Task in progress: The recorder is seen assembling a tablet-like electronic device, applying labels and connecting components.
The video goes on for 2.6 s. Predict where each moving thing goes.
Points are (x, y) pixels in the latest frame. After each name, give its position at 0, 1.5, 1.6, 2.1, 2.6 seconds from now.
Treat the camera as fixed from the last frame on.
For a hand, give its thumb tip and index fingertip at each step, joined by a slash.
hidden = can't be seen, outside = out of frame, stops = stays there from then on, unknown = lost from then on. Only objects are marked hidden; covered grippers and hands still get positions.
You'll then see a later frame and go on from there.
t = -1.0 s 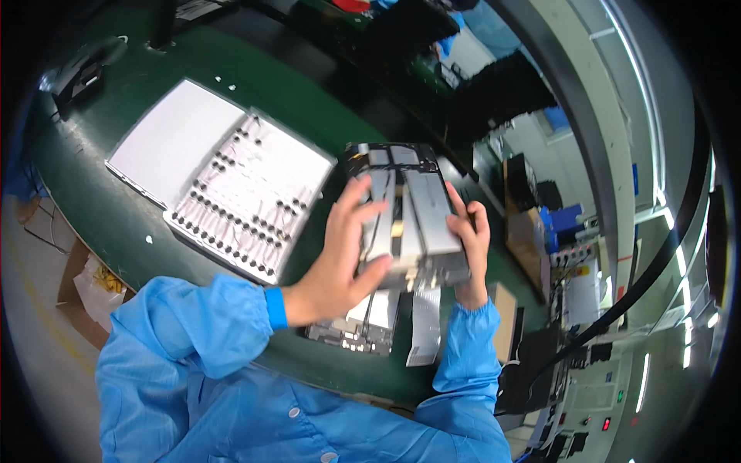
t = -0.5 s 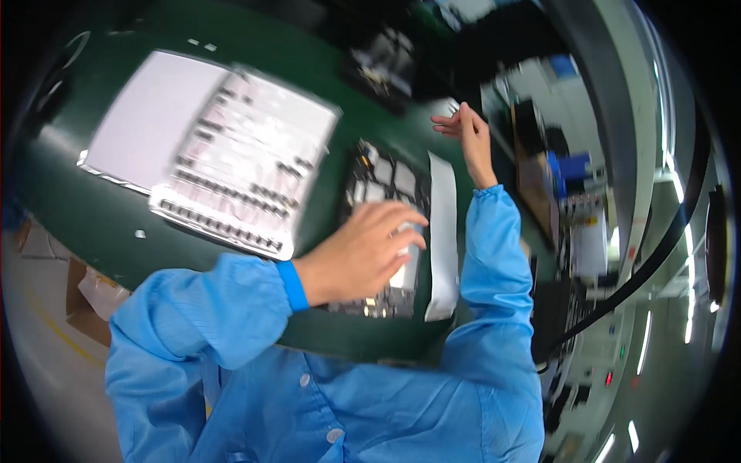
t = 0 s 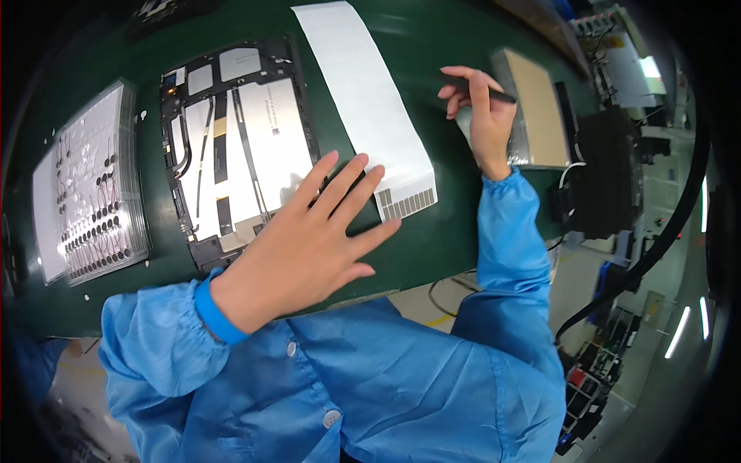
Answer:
black tweezers: (477, 89) (240, 27) (241, 24) (237, 24) (431, 95)
left hand: (363, 273)/(397, 223) (186, 121)/(176, 76) (184, 122)/(178, 77) (182, 126)/(193, 90) (312, 219)/(347, 167)
right hand: (477, 74)/(448, 69) (220, 27)/(233, 39) (219, 30)/(231, 42) (216, 32)/(228, 40) (419, 92)/(411, 93)

